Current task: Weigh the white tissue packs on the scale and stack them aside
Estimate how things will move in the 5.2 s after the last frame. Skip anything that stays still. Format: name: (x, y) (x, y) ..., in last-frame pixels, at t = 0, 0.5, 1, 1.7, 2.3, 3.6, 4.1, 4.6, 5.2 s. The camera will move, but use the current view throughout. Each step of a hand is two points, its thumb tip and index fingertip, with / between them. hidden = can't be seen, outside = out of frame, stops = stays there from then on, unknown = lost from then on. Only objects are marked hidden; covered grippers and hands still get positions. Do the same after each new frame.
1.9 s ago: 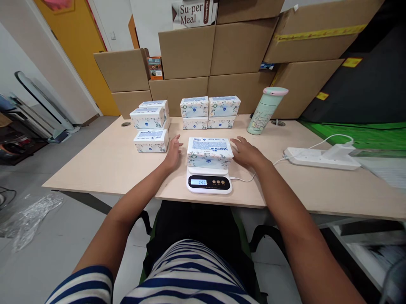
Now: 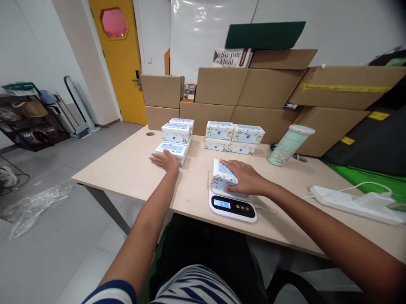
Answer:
white tissue pack: (227, 177) (226, 176) (226, 177) (226, 177) (227, 176) (167, 143) (167, 142) (170, 143) (172, 142)
right hand: (223, 189)/(218, 160) (223, 189)/(218, 160) (222, 190)/(217, 161) (223, 190)/(217, 161) (223, 189)/(218, 161) (167, 152)/(163, 132) (168, 153)/(165, 135) (170, 152)/(166, 135) (176, 151)/(184, 134)

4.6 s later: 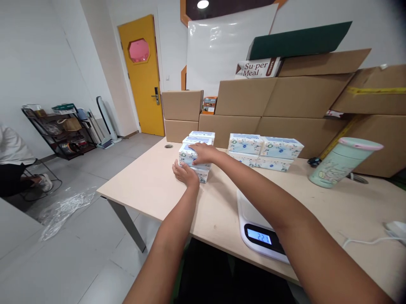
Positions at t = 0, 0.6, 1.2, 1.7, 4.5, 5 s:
white tissue pack: (245, 144) (245, 144) (245, 144) (245, 144) (269, 196) (272, 195)
right hand: (192, 165)/(187, 146) (199, 165)/(207, 146) (208, 143)/(196, 155) unknown

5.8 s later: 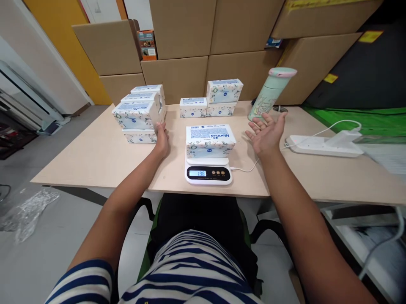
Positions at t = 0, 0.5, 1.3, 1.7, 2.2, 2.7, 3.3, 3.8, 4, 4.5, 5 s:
white tissue pack: (210, 141) (210, 141) (210, 141) (210, 141) (210, 141) (210, 141) (210, 141) (204, 135) (185, 131) (130, 176) (140, 155)
left hand: (154, 123)/(165, 120) (156, 122)/(165, 120) (158, 122)/(165, 120) (158, 123)/(167, 119) (156, 123)/(165, 120) (156, 123)/(165, 120) (156, 120)/(165, 119) (172, 122)/(183, 110) (125, 114)/(150, 97) (50, 197)/(87, 147) (120, 148)/(125, 141)
right hand: (289, 111)/(259, 108) (283, 112)/(254, 110) (280, 111)/(255, 113) (275, 111)/(251, 115) (274, 111)/(251, 116) (272, 111)/(250, 117) (271, 112)/(250, 116) (236, 117)/(226, 100) (201, 157)/(212, 81) (156, 197)/(136, 142) (149, 165)/(148, 145)

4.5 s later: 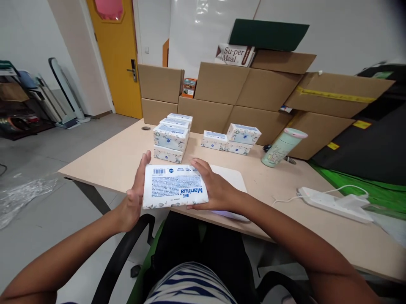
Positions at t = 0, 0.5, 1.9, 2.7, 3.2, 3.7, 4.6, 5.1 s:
white tissue pack: (174, 187) (167, 169) (166, 161) stops
white tissue pack: (215, 140) (215, 140) hidden (229, 175) (236, 181) (236, 173) (235, 175) (233, 173)
left hand: (127, 189)/(146, 153) (156, 158)/(157, 153) (143, 152)/(145, 157) (200, 159)/(197, 158) unknown
right hand: (186, 213)/(187, 159) (172, 180)/(174, 161) unknown

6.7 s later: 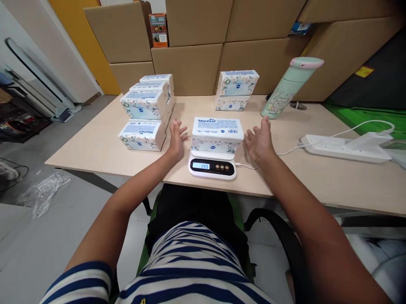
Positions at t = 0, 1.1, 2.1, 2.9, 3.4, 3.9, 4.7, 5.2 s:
white tissue pack: (216, 135) (130, 125) (130, 119) stops
white tissue pack: (237, 83) (237, 83) (227, 81) (203, 141) (216, 135) stops
left hand: (170, 119)/(174, 115) (110, 121)/(122, 113) (89, 120)/(104, 137) (170, 130)/(185, 126) (186, 124)/(195, 117) unknown

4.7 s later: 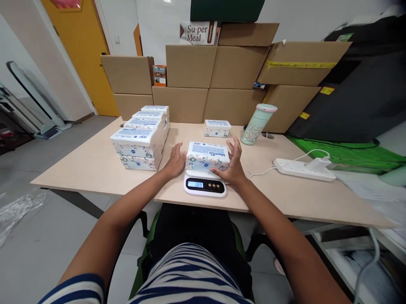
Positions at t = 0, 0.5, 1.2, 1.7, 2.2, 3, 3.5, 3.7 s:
left hand: (186, 151)/(182, 144) (178, 146)/(180, 144) (181, 148)/(182, 144) (180, 148)/(182, 144) (177, 146)/(179, 143) stops
right hand: (208, 167)/(234, 138) (251, 152)/(272, 140) (250, 151)/(266, 137) (252, 150)/(259, 137) (254, 149)/(258, 137) (255, 147)/(262, 137) (258, 146)/(266, 137) (256, 146)/(265, 138)

